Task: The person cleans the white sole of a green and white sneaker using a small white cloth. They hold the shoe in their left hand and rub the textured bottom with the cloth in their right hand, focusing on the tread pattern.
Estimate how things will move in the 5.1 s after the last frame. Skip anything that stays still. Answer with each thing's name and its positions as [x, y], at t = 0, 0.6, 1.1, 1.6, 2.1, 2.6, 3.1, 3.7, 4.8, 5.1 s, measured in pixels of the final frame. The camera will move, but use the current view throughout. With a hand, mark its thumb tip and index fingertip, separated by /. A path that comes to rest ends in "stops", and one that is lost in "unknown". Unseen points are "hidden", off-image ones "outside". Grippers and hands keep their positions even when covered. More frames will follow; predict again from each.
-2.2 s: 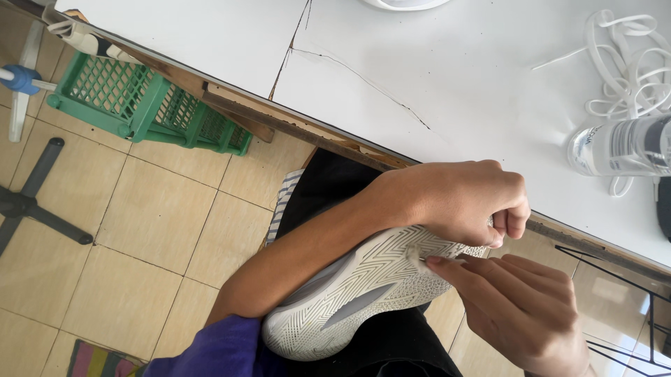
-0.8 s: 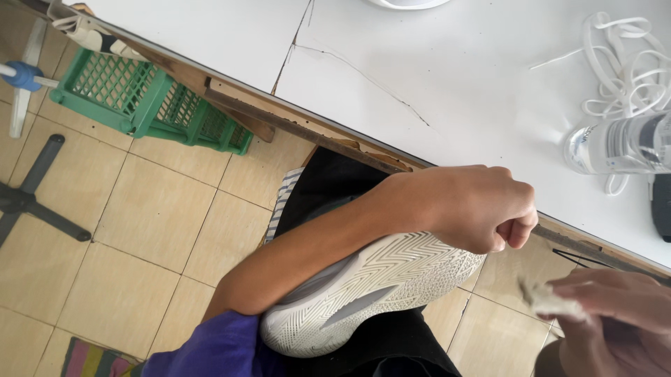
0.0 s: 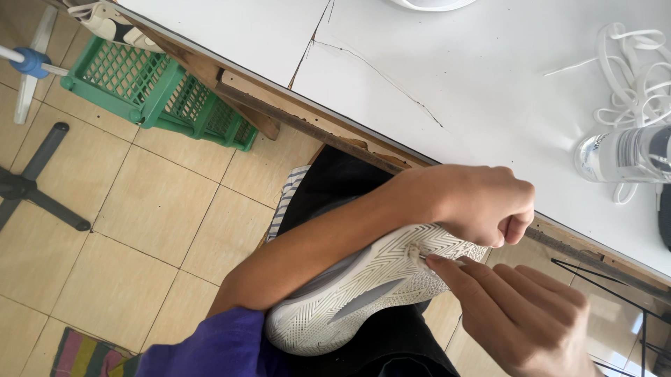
small white cloth: [417, 256] [423, 261] [453, 251] [422, 256] [441, 347] [419, 255] [403, 258] [425, 262] [417, 258] [418, 263]
left hand: [486, 231]/[502, 248] [485, 236]/[496, 253] [497, 254]/[497, 246] [479, 220]/[495, 240] [486, 242]/[494, 244] [479, 226]/[495, 243] [486, 228]/[495, 245] [482, 231]/[492, 247] [479, 230]/[495, 237] [473, 221]/[484, 239]
right hand: [474, 268]/[435, 261] [465, 277]/[441, 261] [476, 260]/[480, 251] [446, 262]/[439, 260] [464, 310]/[456, 330] [450, 261]/[435, 258] [446, 269]/[419, 259] [467, 278]/[433, 272] [445, 268]/[432, 269] [447, 276]/[439, 271]

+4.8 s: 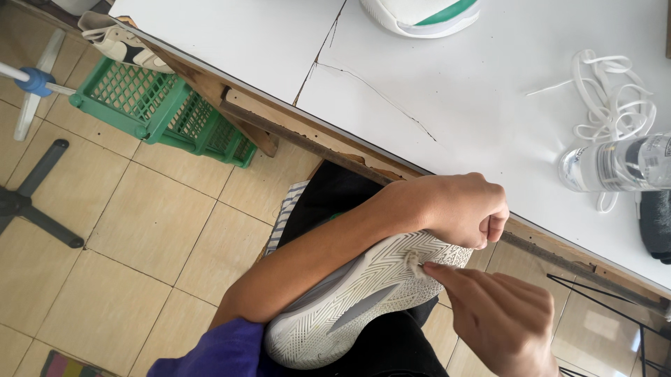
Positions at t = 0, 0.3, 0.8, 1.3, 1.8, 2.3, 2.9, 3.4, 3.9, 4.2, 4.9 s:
green and white sneaker: [359, 297] [359, 300] [355, 299] [359, 306] [373, 287] [399, 294] [517, 191] [601, 130] [546, 133] [529, 131] [393, 163]
small white cloth: [415, 264] [416, 268] [418, 266] [404, 272] [516, 273] [605, 308] [590, 279] [576, 226] [544, 221] [545, 223] [526, 157]
left hand: [472, 238]/[488, 245] [467, 229]/[478, 247] [470, 238]/[482, 247] [473, 252]/[485, 268] [501, 258]/[486, 222] [436, 262]/[511, 244] [608, 153]/outside [637, 106]/outside [589, 108]/outside [579, 102]/outside [522, 105]/[542, 127]
right hand: [442, 273]/[430, 274] [444, 279]/[436, 274] [451, 279]/[439, 273] [443, 279]/[417, 275] [524, 273]/[519, 276] [598, 297]/[617, 328] [589, 283]/[599, 281] [578, 234]/[572, 232] [552, 229]/[548, 223] [552, 233]/[544, 226] [551, 174]/[538, 166]

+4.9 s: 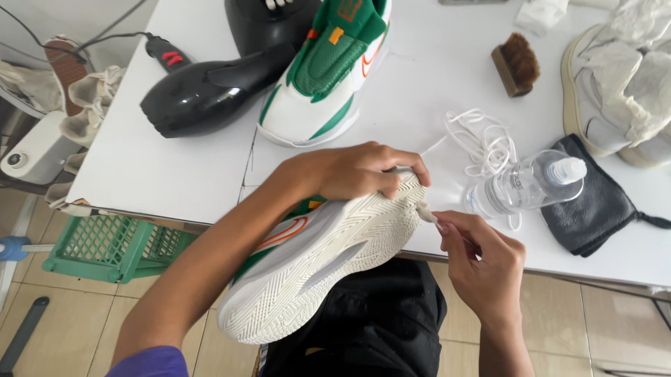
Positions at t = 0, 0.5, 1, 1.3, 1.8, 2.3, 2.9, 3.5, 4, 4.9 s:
green and white sneaker: [320, 257] [322, 255] [329, 257] [327, 258] [334, 261] [337, 258] [336, 260] [324, 269] [326, 274] [332, 288]
small white cloth: [427, 215] [415, 211] [423, 225] [428, 215] [421, 218] [437, 222] [425, 235] [393, 229] [382, 227] [388, 234]
left hand: [396, 187]/[423, 193] [388, 193]/[426, 194] [399, 200]/[428, 204] [400, 199]/[431, 204] [402, 199]/[429, 205] [406, 201]/[437, 204] [408, 196]/[437, 204] [432, 221]/[434, 209] [425, 234]/[441, 229] [429, 241]/[440, 239]
right hand: [450, 222]/[438, 219] [440, 218]/[428, 215] [440, 230]/[433, 228] [442, 223]/[438, 225] [444, 218]/[438, 233] [456, 229]/[453, 237] [436, 241]/[432, 232] [412, 232]/[408, 231] [418, 234]/[398, 232] [415, 238]/[409, 237]

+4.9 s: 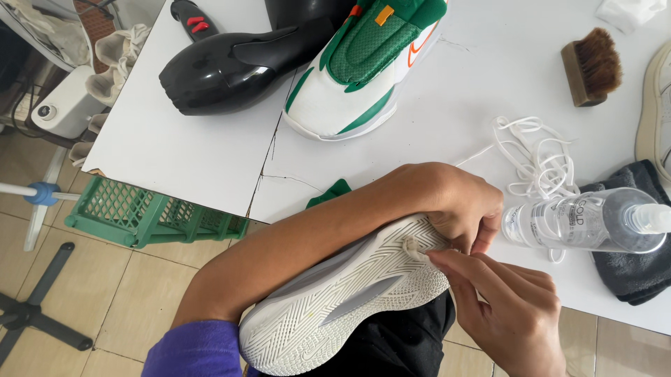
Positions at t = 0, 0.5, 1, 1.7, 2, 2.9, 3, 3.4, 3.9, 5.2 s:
green and white sneaker: [344, 293] [351, 323] [347, 361] outside outside outside outside outside outside outside
small white cloth: [414, 249] [366, 283] [430, 329] [378, 356] [353, 367] outside outside [370, 349] [409, 338] [457, 293]
left hand: [457, 260]/[469, 258] [466, 256]/[477, 277] [451, 333]/[452, 328] [433, 345]/[439, 347] [441, 346]/[443, 330] [424, 307]/[427, 309] [423, 336]/[427, 320] [424, 321]/[421, 321] [432, 329]/[428, 335] [442, 306]/[442, 297]
right hand: [444, 259]/[438, 258] [411, 290]/[382, 273] [442, 333]/[445, 326] [413, 360]/[390, 363] [396, 355]/[366, 366] [386, 367]/outside [398, 369]/[391, 376] [399, 346]/[384, 350] [417, 338]/[415, 335] [465, 301]/[458, 277]

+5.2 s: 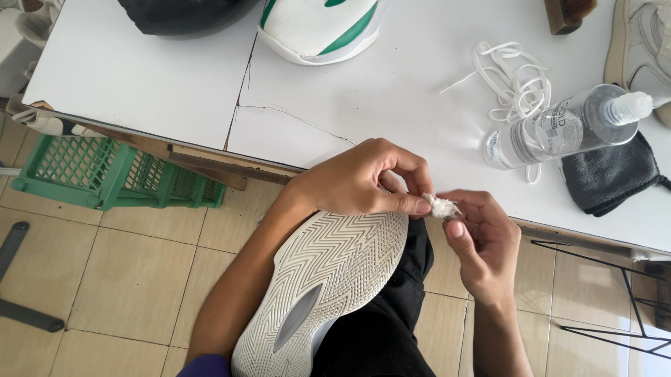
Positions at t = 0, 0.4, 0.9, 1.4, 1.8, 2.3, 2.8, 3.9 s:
green and white sneaker: [315, 295] [317, 298] [314, 298] [314, 297] [318, 299] [329, 301] [334, 305] [338, 338]
small white cloth: [441, 206] [440, 202] [439, 198] [429, 206] [432, 200] [452, 228] [473, 242] [357, 293]
thin metal pick: hidden hidden hidden [469, 221] [447, 203] [476, 230] hidden hidden
left hand: [429, 214]/[429, 207] [428, 217]/[433, 201] [429, 228]/[436, 199] [422, 207]/[426, 196] [429, 209]/[434, 194] [447, 223]/[451, 214] [456, 255]/[465, 230] [420, 296]/[437, 265]
right hand: [449, 216]/[440, 198] [435, 212]/[432, 209] [450, 199]/[444, 199] [456, 218]/[456, 199] [443, 205]/[446, 201] [447, 230]/[483, 208] [474, 216]/[483, 222] [381, 306]/[367, 295]

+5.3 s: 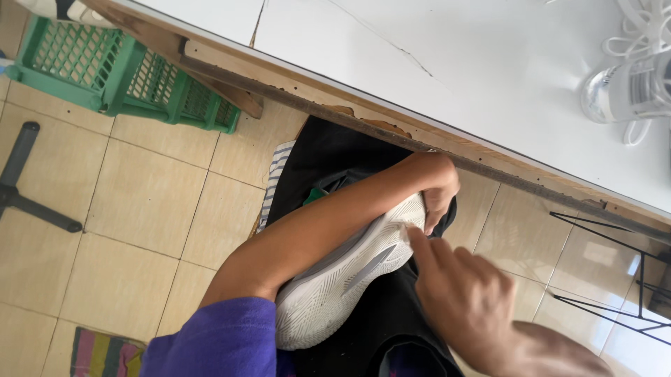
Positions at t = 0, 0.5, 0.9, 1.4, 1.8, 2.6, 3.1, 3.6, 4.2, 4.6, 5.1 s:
small white cloth: [405, 228] [413, 221] [396, 222] [391, 235] [404, 226] [392, 230] [387, 273] [409, 239] [390, 250] [409, 232] [384, 244]
left hand: [425, 237]/[436, 201] [428, 228]/[433, 212] [430, 229]/[448, 193] [456, 200]/[439, 194] [437, 220]/[434, 212] [430, 231]/[441, 194] [450, 221]/[444, 207] [444, 237]/[452, 218] [438, 222]/[443, 202] [443, 233]/[442, 209] [434, 240]/[436, 212]
right hand: [412, 227]/[422, 245] [432, 226]/[419, 219] [423, 224]/[407, 226] [404, 223]/[395, 237] [425, 221]/[413, 227] [419, 233]/[402, 231] [404, 256]/[386, 264] [432, 232]/[419, 236] [402, 236]/[384, 241] [429, 231]/[416, 228] [422, 245]/[393, 243]

